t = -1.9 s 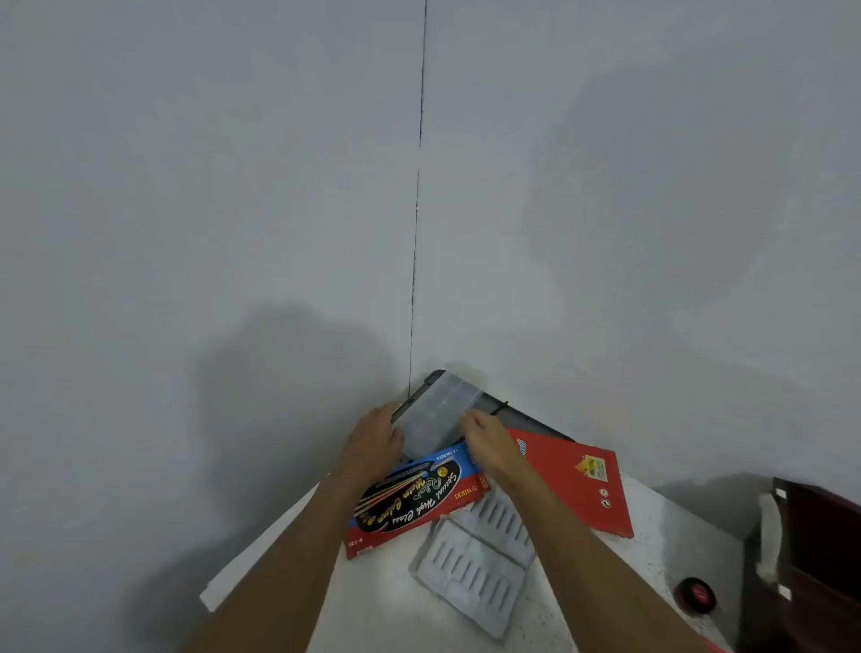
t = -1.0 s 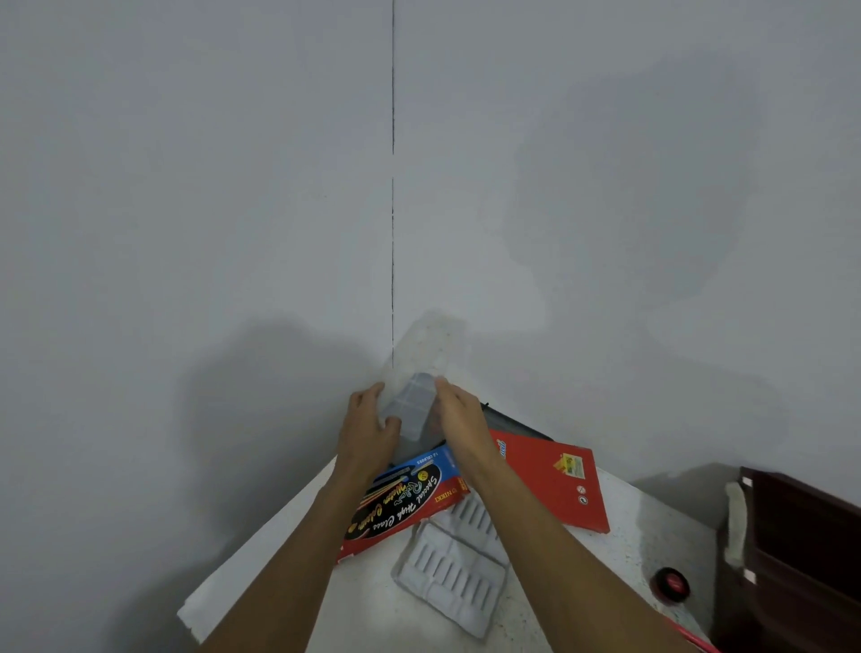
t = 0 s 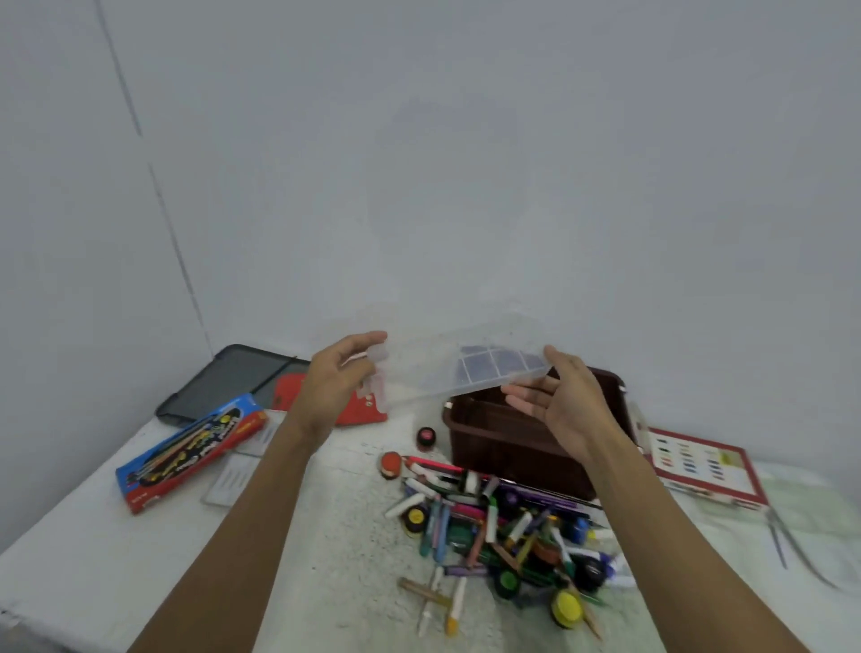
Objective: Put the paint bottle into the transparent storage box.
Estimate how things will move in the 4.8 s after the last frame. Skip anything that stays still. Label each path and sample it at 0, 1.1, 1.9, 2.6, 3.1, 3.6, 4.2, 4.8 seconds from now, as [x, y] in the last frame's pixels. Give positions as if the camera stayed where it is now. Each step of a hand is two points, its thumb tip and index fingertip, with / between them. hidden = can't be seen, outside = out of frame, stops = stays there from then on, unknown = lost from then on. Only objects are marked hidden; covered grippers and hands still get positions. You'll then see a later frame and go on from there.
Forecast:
transparent compartment storage box: [464, 366] [586, 524] outside outside outside stops
lemon yellow paint bottle: [566, 609] [566, 609] [566, 609] [566, 609] [566, 609] [566, 609] [575, 601] [621, 646]
left hand: [371, 367]/[387, 339] [497, 495]/[497, 474] outside outside/[465, 611] outside/[467, 562] outside/[493, 580] stops
right hand: [544, 351]/[537, 358] [689, 522]/[668, 537] outside outside outside/[588, 616] [595, 652]/[589, 584] [568, 622]/[564, 582] outside/[616, 636]

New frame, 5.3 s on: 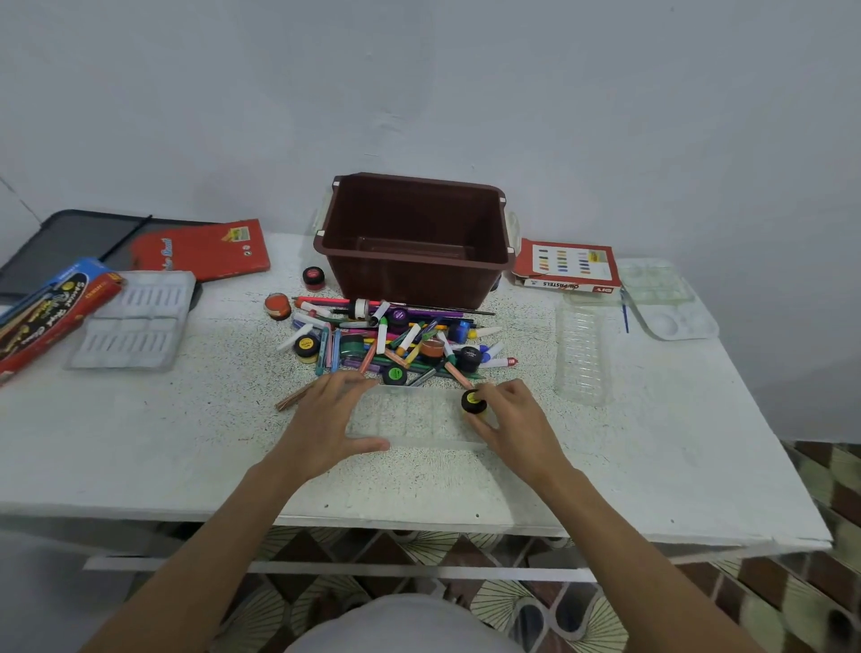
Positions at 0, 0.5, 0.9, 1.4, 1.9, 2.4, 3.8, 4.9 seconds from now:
black paint bottle: [467, 358] [467, 358] [468, 358] [476, 357] [476, 424] stops
green paint bottle: [394, 374] [394, 374] [394, 374] [394, 374] [394, 374] [394, 374] [407, 371] [447, 404]
right hand: [469, 419]/[478, 402] [476, 392]/[481, 375] [468, 364]/[462, 341] [471, 367]/[467, 340] [469, 436]/[474, 413] [472, 440]/[478, 435] [399, 378]/[398, 362] [447, 420]/[445, 391]

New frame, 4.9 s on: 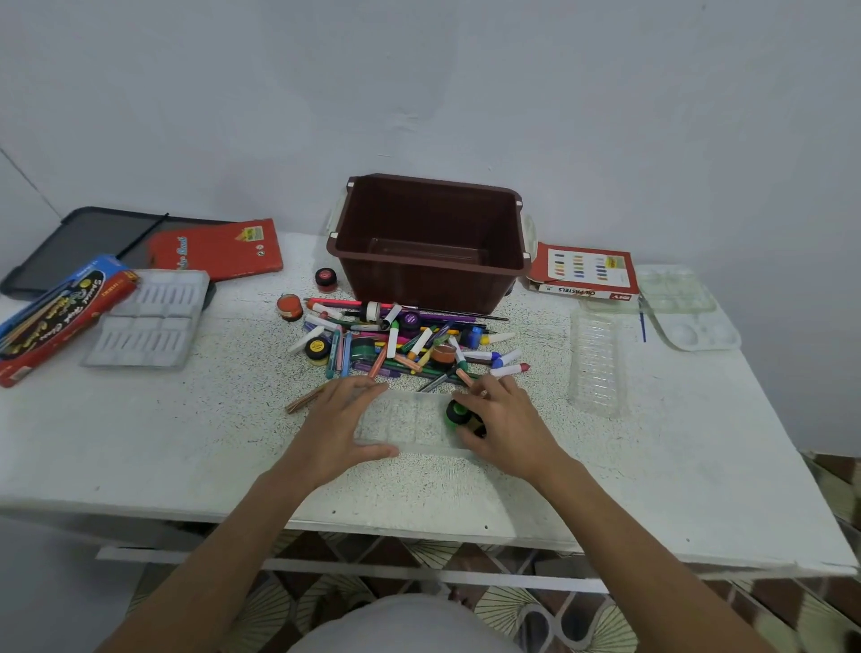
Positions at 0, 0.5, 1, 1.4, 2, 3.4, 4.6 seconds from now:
blue paint bottle: [471, 337] [471, 337] [471, 335] [473, 349] [461, 430] stops
brown paint bottle: [443, 357] [443, 357] [443, 357] [443, 357] [443, 357] [445, 358] [433, 404]
left hand: [400, 449]/[385, 381] [401, 449]/[386, 379] [400, 448]/[385, 381] [400, 447]/[385, 380] [397, 449]/[384, 379] [432, 375]/[444, 352] [431, 422]/[430, 385]
right hand: [458, 428]/[456, 398] [485, 355]/[480, 332] [476, 346]/[473, 320] [466, 363]/[469, 348] [455, 447]/[466, 434] [456, 452]/[470, 402] [457, 450]/[470, 401]

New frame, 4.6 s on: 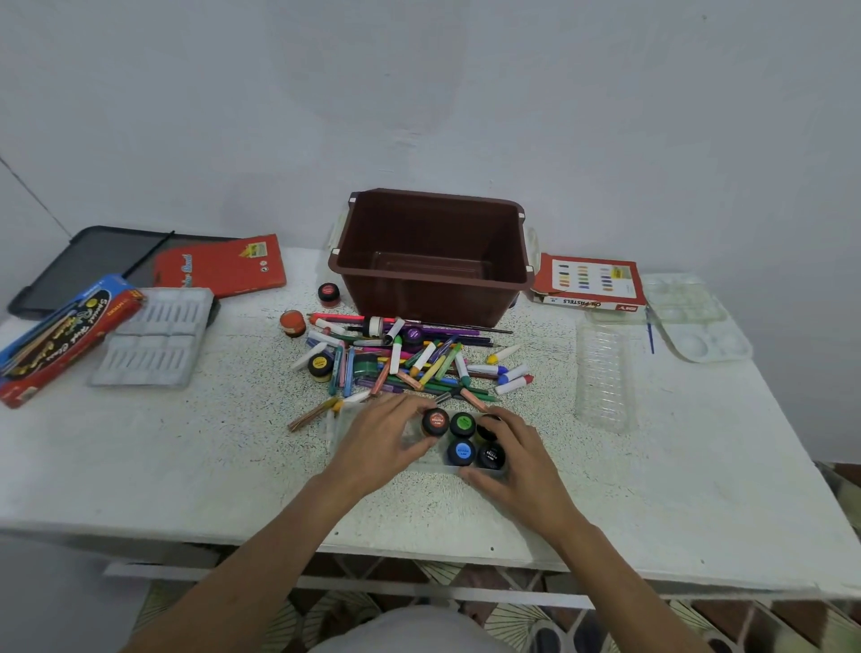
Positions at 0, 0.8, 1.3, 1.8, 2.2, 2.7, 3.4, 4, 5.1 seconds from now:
purple paint bottle: [413, 335] [413, 335] [410, 337] [406, 339] [404, 421] [427, 447] [427, 436] stops
teal paint bottle: [365, 366] [365, 366] [365, 366] [365, 366] [365, 366] [365, 366] [365, 366] [370, 368] [407, 410]
left hand: [435, 440]/[433, 402] [417, 405]/[421, 386] [418, 350]/[422, 323] [411, 348]/[413, 327] [409, 439]/[410, 412] [432, 464]/[421, 445] [379, 390]/[381, 378] [371, 382]/[365, 363] [407, 425]/[410, 406]

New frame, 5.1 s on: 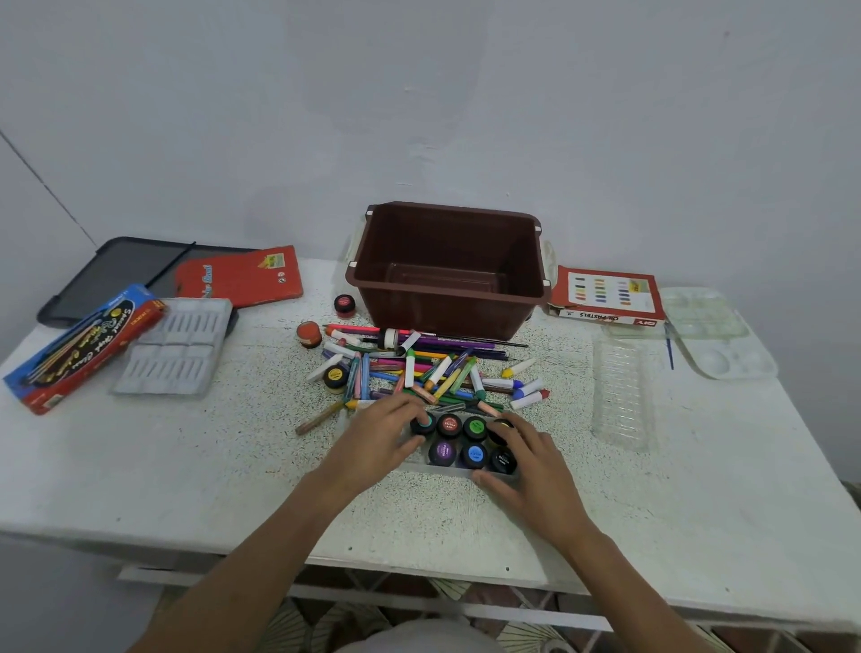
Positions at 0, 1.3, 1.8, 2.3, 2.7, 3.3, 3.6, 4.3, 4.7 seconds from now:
white paint bottle: [389, 338] [389, 339] [385, 347] [395, 433] [415, 450] stops
left hand: [422, 439]/[425, 420] [389, 348]/[390, 321] [392, 359]/[394, 336] [404, 449]/[393, 421] [419, 464]/[416, 449] [418, 467]/[415, 403] [417, 466]/[412, 393] stops
right hand: [474, 471]/[487, 422] [475, 471]/[488, 421] [474, 471]/[488, 422] [474, 471]/[488, 422] [475, 472]/[489, 422] [476, 473]/[487, 421] [519, 393]/[520, 375] [537, 334]/[533, 315] [536, 335]/[534, 304]

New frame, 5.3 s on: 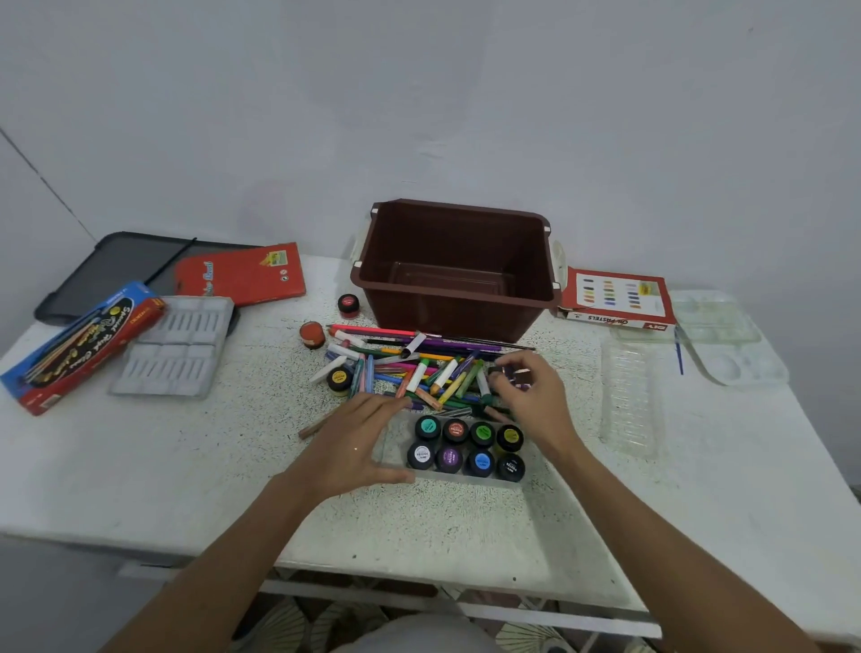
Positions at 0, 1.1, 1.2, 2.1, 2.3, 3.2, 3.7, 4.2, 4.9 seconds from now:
dark blue paint bottle: [504, 376] [397, 425] stops
golden yellow paint bottle: [339, 378] [339, 378] [339, 378] [338, 382] [335, 379] [388, 450] stops
orange paint bottle: [312, 334] [312, 334] [312, 334] [312, 334] [312, 334] [312, 334] [312, 334] [317, 336] [328, 367]
left hand: [417, 476]/[409, 393] [389, 474]/[385, 392] [390, 472]/[385, 393] [341, 400]/[346, 371] [342, 397]/[342, 368] [389, 467]/[387, 449] [381, 443]/[382, 438] [318, 349]/[323, 324] [336, 385]/[339, 351]
right hand: [495, 378]/[495, 369] [394, 440]/[399, 424] [392, 442]/[398, 425] [421, 474]/[432, 404] stops

